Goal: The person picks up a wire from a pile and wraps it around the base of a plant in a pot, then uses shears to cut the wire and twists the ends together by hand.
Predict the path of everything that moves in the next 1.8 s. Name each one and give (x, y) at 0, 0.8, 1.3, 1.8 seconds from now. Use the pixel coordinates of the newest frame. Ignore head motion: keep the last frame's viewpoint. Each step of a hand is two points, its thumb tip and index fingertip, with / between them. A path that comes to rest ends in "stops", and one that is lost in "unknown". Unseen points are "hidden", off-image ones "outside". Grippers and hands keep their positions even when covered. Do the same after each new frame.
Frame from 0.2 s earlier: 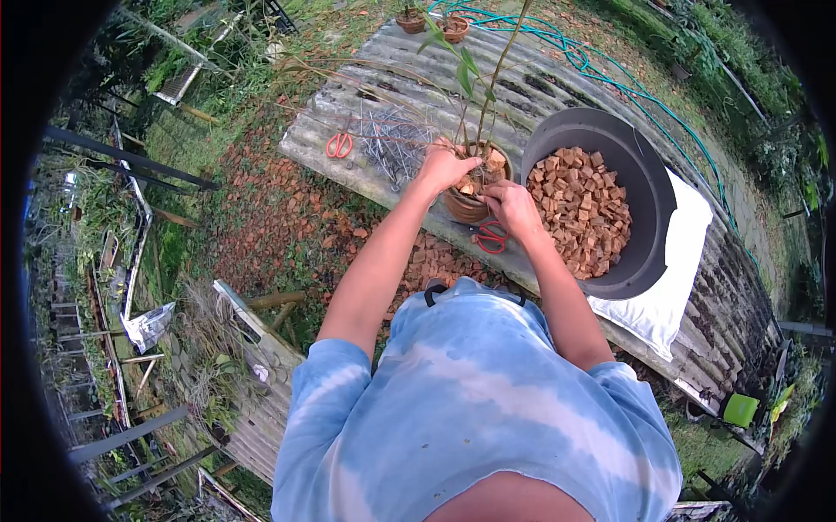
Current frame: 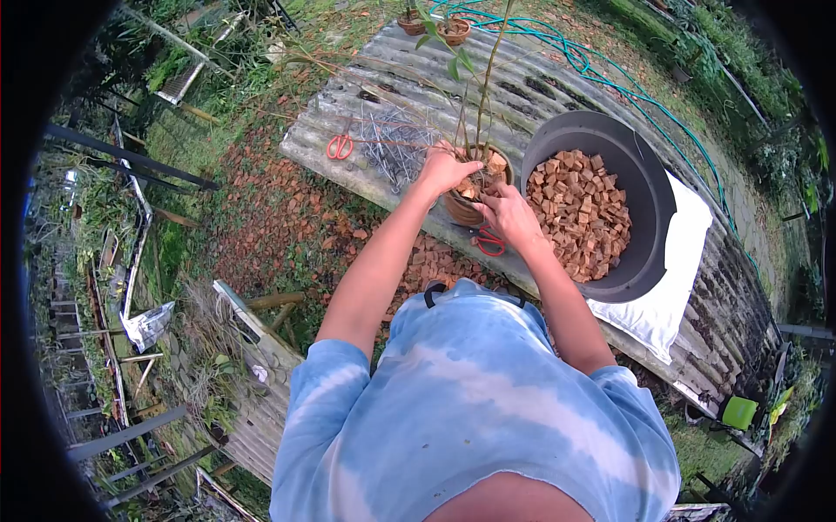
right hand: (479, 207)/(484, 203) (478, 215)/(485, 204) (494, 207)/(491, 187) (491, 207)/(492, 185)

